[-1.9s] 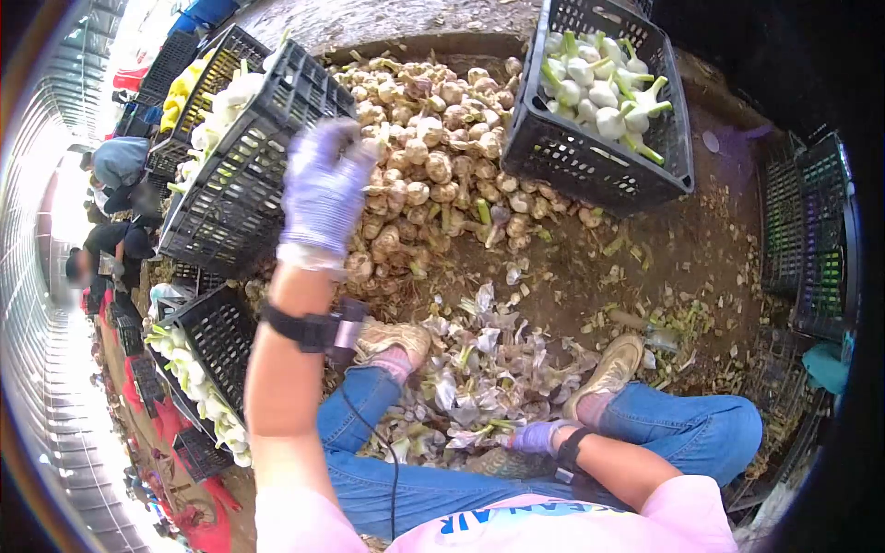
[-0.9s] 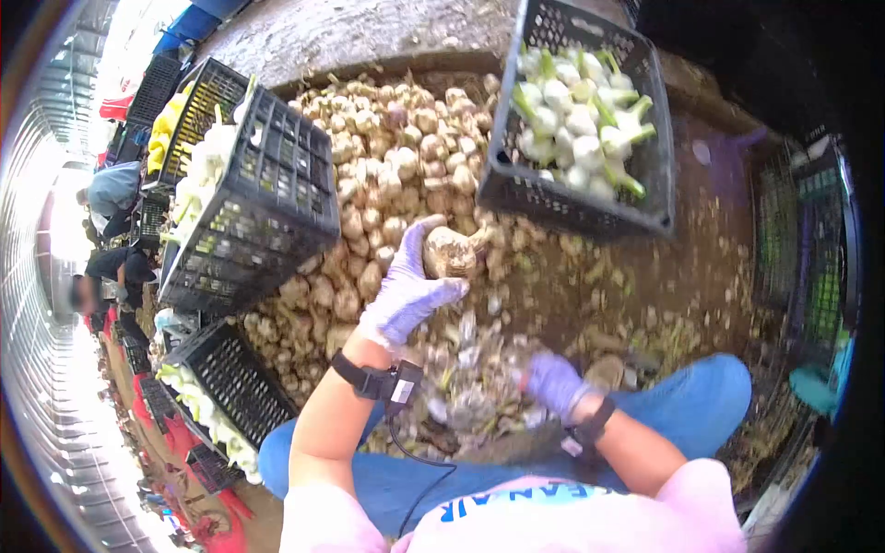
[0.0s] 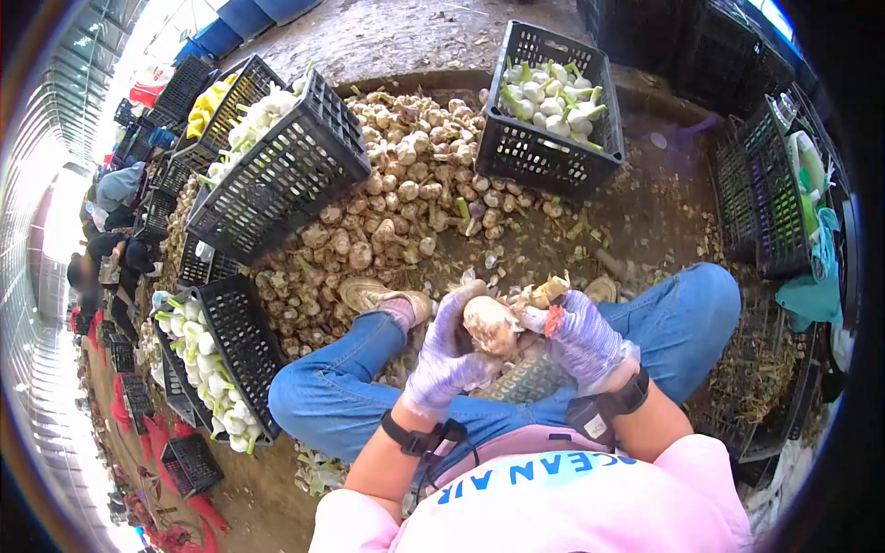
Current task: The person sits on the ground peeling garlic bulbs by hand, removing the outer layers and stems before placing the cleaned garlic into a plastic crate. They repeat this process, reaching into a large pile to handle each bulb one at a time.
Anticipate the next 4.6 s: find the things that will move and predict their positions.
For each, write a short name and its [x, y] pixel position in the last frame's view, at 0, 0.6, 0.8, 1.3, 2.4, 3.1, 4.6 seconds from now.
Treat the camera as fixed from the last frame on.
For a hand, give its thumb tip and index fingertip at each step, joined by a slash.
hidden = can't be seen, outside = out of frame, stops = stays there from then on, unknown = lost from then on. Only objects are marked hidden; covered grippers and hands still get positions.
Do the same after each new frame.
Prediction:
large garlic bulb with slim stem: [489, 322] [485, 295] [482, 301] [500, 307] [476, 313] [484, 294] hidden
left hand: [497, 367]/[481, 289] [507, 335]/[486, 273] [474, 294]/[487, 276] [482, 285]/[495, 288] [481, 290]/[491, 286] [491, 296]/[493, 292] [473, 192]/[456, 183]
right hand: [527, 309]/[514, 308] [519, 291]/[511, 298] [515, 316]/[509, 303] [540, 288]/[515, 276] [508, 315]/[499, 288] [497, 307]/[497, 276] [510, 271]/[503, 258]

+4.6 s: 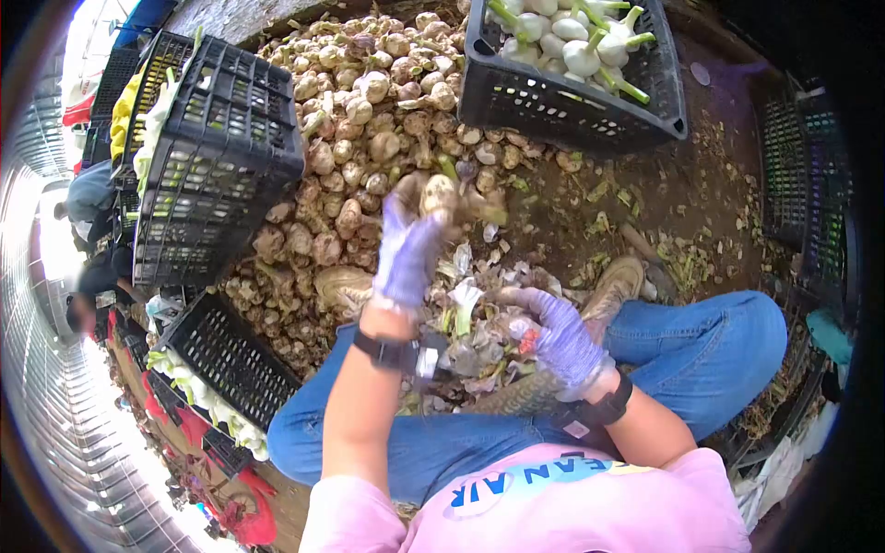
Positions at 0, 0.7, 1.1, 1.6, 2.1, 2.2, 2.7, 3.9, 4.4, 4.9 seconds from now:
garlic bulb with long green stem: [438, 199] [474, 413] [462, 398] [484, 395] [470, 398] [467, 393] [434, 366] hidden hidden hidden
garlic bulb with thin stem: hidden hidden hidden hidden hidden hidden hidden hidden [414, 247] [484, 407]
left hand: [452, 210]/[426, 179] [492, 451]/[460, 375] [457, 410]/[474, 361] [450, 373]/[477, 341] [452, 435]/[477, 346] [454, 401]/[473, 337] [452, 354]/[448, 339] [378, 203]/[346, 199] [428, 259]/[408, 213] [511, 437]/[471, 379]
right hand: [512, 324]/[503, 296] [500, 403]/[491, 370] [504, 413]/[496, 386] [524, 412]/[496, 374] [564, 369]/[511, 355] [554, 392]/[506, 362] [543, 405]/[543, 330] [508, 348]/[510, 323] [502, 347]/[497, 307] [511, 396]/[504, 368]

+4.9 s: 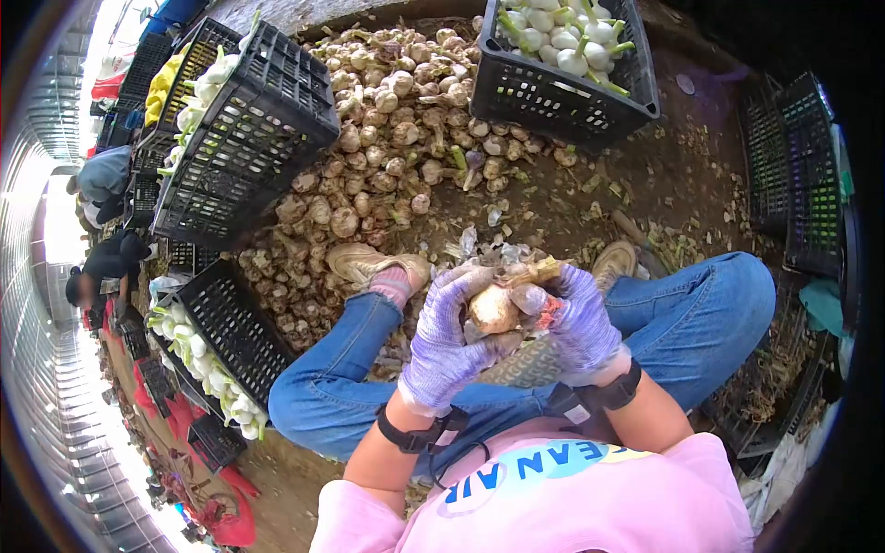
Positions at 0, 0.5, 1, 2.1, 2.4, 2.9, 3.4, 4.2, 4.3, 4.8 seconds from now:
garlic bulb with thin stem: [494, 308] [470, 300] [477, 305] [465, 282] [476, 206] hidden hidden hidden hidden hidden
large garlic bulb with thick green stem: [344, 223] [344, 223] [344, 223] [344, 223] [344, 223] [344, 218] [432, 222] [487, 314] [476, 317] [496, 308]
left hand: [520, 346]/[482, 277] [470, 320]/[463, 270] [452, 290]/[483, 280] [446, 293]/[445, 258] [449, 221]/[451, 187] [367, 206]/[335, 207] [444, 223]/[419, 203] [512, 362]/[481, 255] [450, 306]/[488, 274] [503, 317]/[495, 275]
right hand: [519, 292]/[510, 272] [514, 309]/[504, 288] [521, 313]/[510, 295] [618, 238]/[577, 227] [536, 279]/[534, 251] [519, 271]/[512, 268] [524, 274]/[515, 249] [537, 302]/[522, 290] [535, 322]/[520, 302] [580, 264]/[526, 265]

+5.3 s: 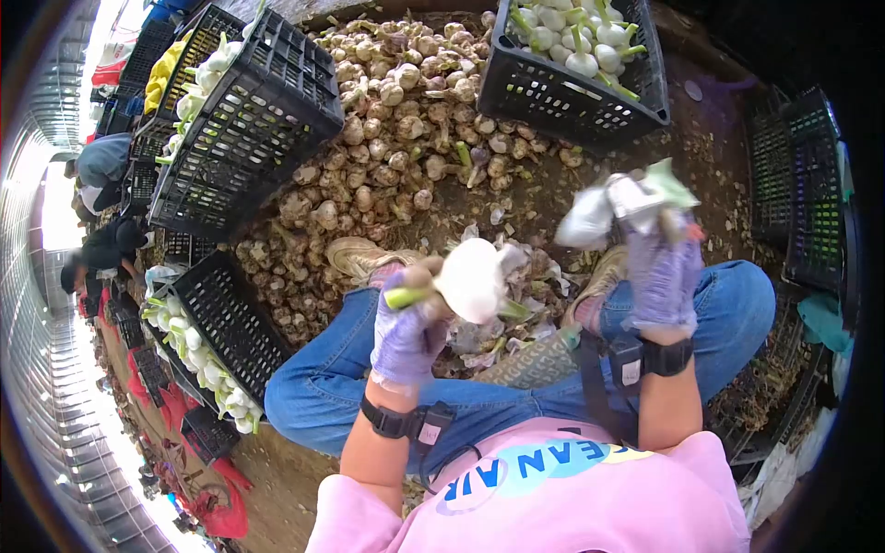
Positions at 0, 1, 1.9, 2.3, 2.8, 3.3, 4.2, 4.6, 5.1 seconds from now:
large garlic bulb with thick green stem: [472, 279] [498, 293] hidden hidden hidden hidden hidden hidden hidden
garlic bulb with green stem: hidden hidden hidden [504, 241] [505, 309] [480, 321] [496, 294] [493, 301] [496, 305]
left hand: [446, 311]/[439, 284] [459, 290]/[462, 270] [447, 174]/[438, 156] [523, 266]/[502, 216] [525, 349]/[497, 274] [438, 277]/[495, 290] [499, 289]/[498, 266] [499, 297]/[496, 264] [523, 343]/[499, 266]
right hand: [664, 207]/[646, 186] [576, 266]/[562, 256] [527, 247]/[531, 230] [542, 242]/[537, 225] [534, 291]/[523, 281] [529, 331]/[522, 319] [519, 308]/[518, 280] [548, 318]/[524, 285] [525, 318]/[524, 278]

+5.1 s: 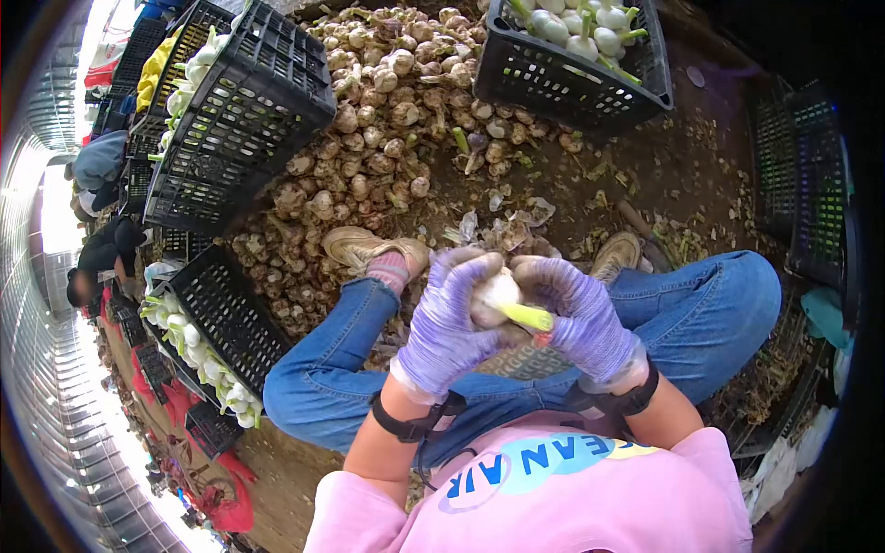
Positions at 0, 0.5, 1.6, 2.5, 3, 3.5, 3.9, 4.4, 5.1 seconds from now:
garlic bulb with green stem: [494, 297] [488, 279] [505, 120] hidden hidden hidden hidden hidden hidden
small garlic bulb with green stem: hidden hidden hidden [468, 162] [507, 289] [503, 306] [504, 288] [504, 291] [497, 269]
left hand: [523, 337]/[496, 257] [503, 310]/[493, 270] [475, 142]/[462, 104] [476, 172]/[458, 159] [531, 317]/[502, 271] [522, 336]/[492, 278] [505, 278]/[500, 260] [485, 298]/[503, 261] [473, 276]/[481, 246]
right hand: [524, 311]/[523, 269] [527, 298]/[530, 272] [559, 230]/[561, 222] [543, 233]/[540, 228] [538, 279]/[524, 258] [537, 303]/[527, 288] [539, 298]/[527, 280] [600, 268]/[532, 275] [523, 281]/[522, 246]

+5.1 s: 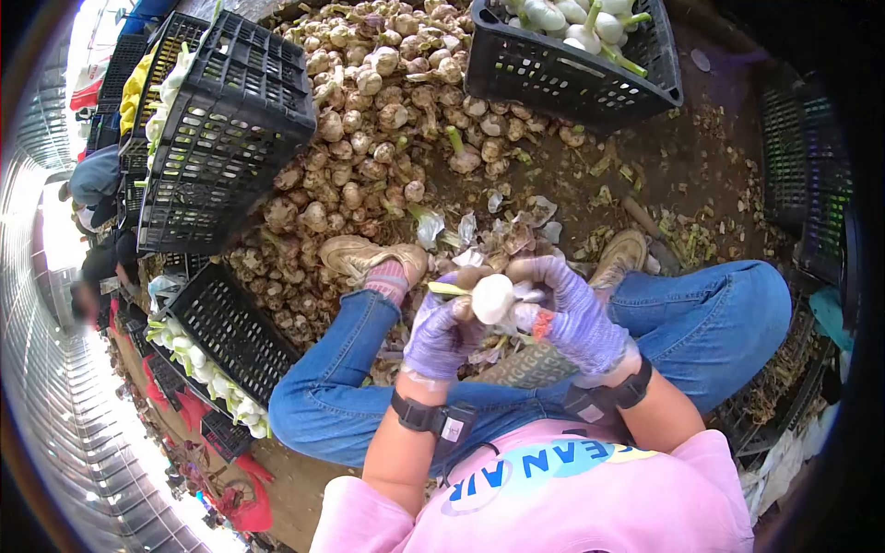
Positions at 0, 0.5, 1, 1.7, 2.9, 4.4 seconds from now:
small garlic bulb with green stem: [492, 299] [435, 198] [475, 270] [480, 382] [489, 372] [417, 307]
small pinkish garlic bulb with long stem: hidden hidden [493, 234] [510, 343] [509, 322] [423, 257]
left hand: [466, 310]/[476, 271] [429, 174]/[411, 177] [504, 248]/[478, 212] [518, 379]/[502, 310] [517, 352]/[500, 297] [374, 262]/[395, 236]
right hand: [518, 314]/[518, 275] [521, 275]/[520, 255] [540, 258]/[538, 232] [540, 343]/[530, 326] [533, 329]/[526, 302] [539, 329]/[531, 290]

